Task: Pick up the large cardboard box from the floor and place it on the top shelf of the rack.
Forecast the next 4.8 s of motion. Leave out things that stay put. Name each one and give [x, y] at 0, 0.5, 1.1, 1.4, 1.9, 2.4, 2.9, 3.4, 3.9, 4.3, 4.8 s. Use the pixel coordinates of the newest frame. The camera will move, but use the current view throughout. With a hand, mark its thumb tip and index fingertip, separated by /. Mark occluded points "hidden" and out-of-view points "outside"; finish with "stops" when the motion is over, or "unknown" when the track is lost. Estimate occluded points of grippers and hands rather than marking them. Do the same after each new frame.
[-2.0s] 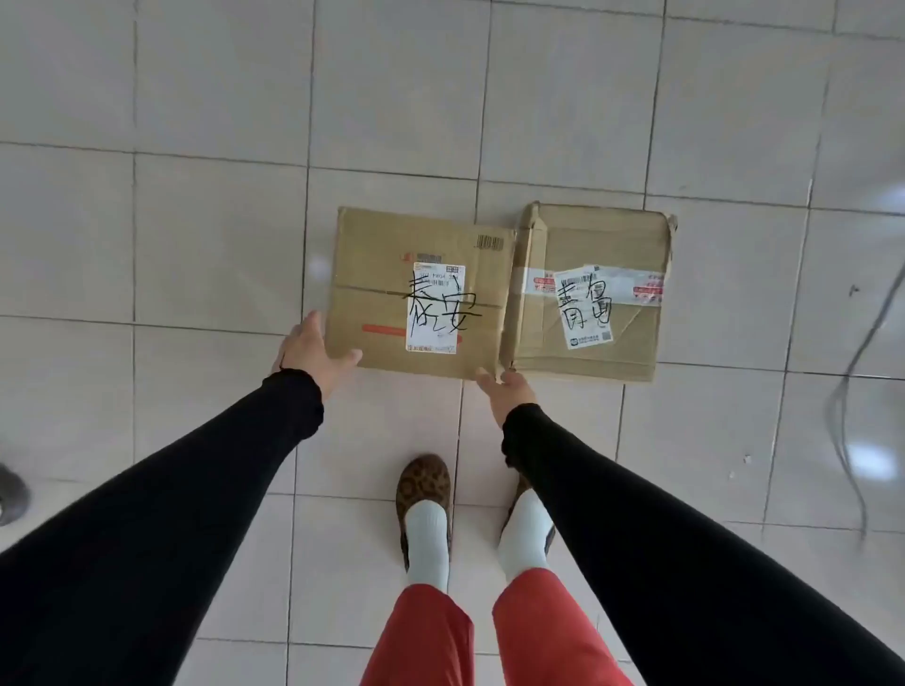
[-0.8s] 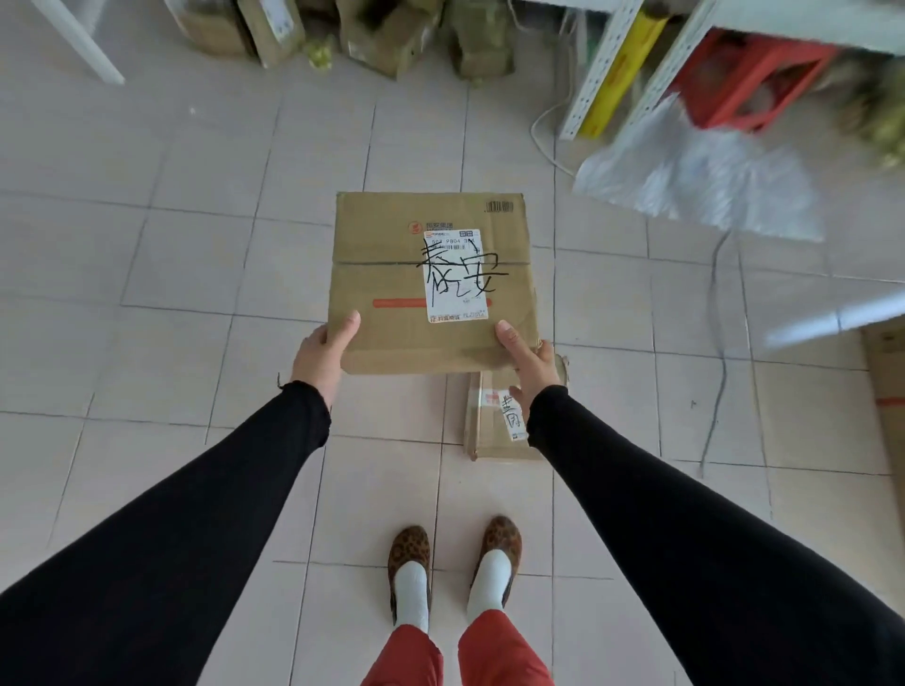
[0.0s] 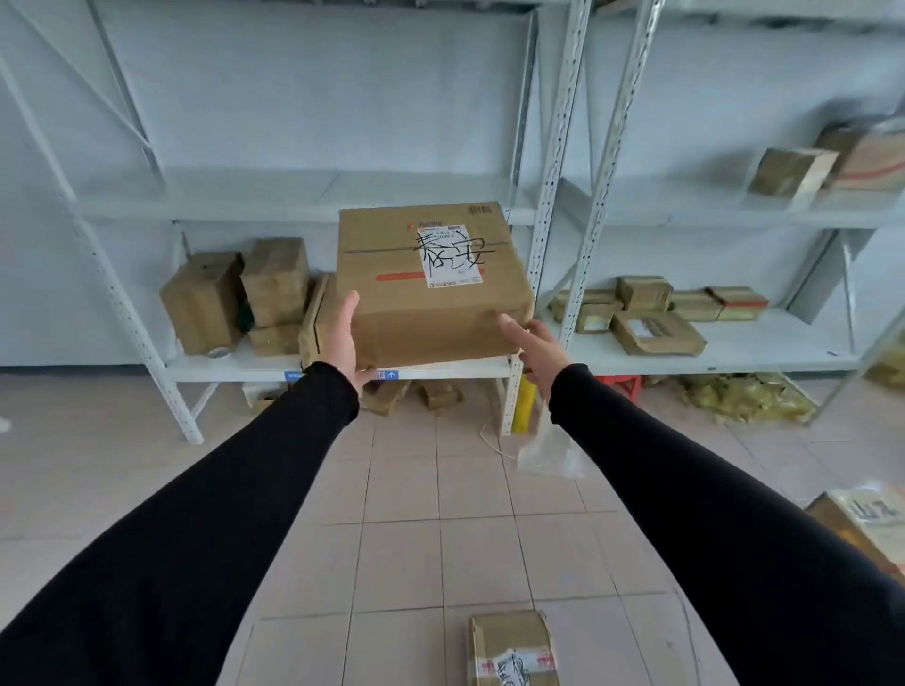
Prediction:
large cardboard box with red stripe: [431, 284] [453, 220] [394, 203] [383, 175] [402, 90] outside outside outside outside outside outside
left hand: [362, 289]/[362, 309] [386, 204]/[382, 239] [333, 183]/[329, 213] [322, 158]/[322, 186] [345, 73]/[354, 102] outside outside outside outside outside outside
right hand: [501, 311]/[513, 320] [533, 271]/[545, 258] [469, 234]/[475, 225] [448, 211]/[451, 204] [468, 132]/[473, 125] [475, 2]/outside outside outside outside outside outside

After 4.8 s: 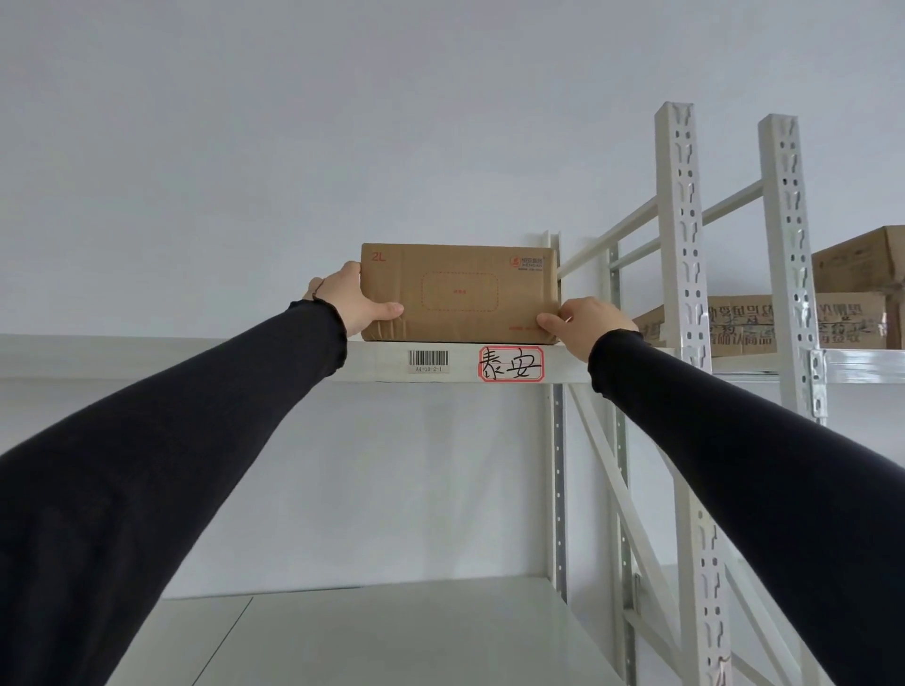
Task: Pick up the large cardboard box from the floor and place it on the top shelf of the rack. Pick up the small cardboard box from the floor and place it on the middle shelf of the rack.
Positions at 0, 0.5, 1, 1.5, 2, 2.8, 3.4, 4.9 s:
large cardboard box with red stripe: [460, 293] [460, 298] [468, 314] stops
left hand: [401, 303]/[368, 279] [400, 315]/[365, 284] [394, 396]/[393, 374] outside unknown
right hand: [541, 312]/[559, 333] [547, 322]/[560, 325] [562, 408]/[558, 391] outside unknown

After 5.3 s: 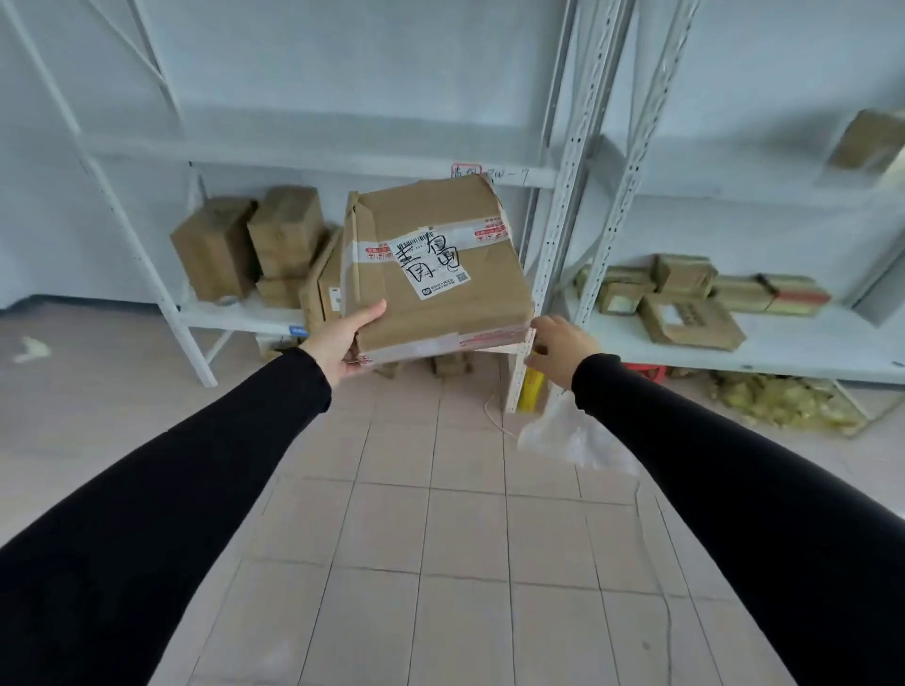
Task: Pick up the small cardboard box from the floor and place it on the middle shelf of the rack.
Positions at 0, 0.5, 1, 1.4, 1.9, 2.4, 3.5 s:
small cardboard box with white and red tape: [436, 269] [430, 176] [438, 153] [456, 139] [445, 120] [460, 152] [461, 147]
left hand: [390, 308]/[382, 318] [395, 183]/[388, 199] [398, 141]/[393, 164] [424, 126]/[420, 140] [409, 102]/[396, 126] [420, 118]/[411, 141] [427, 132]/[419, 128]
right hand: [529, 358]/[530, 328] [520, 224]/[521, 203] [497, 192]/[502, 173] [507, 166]/[513, 152] [477, 136]/[489, 138] [484, 149]/[495, 153] [483, 146]/[495, 145]

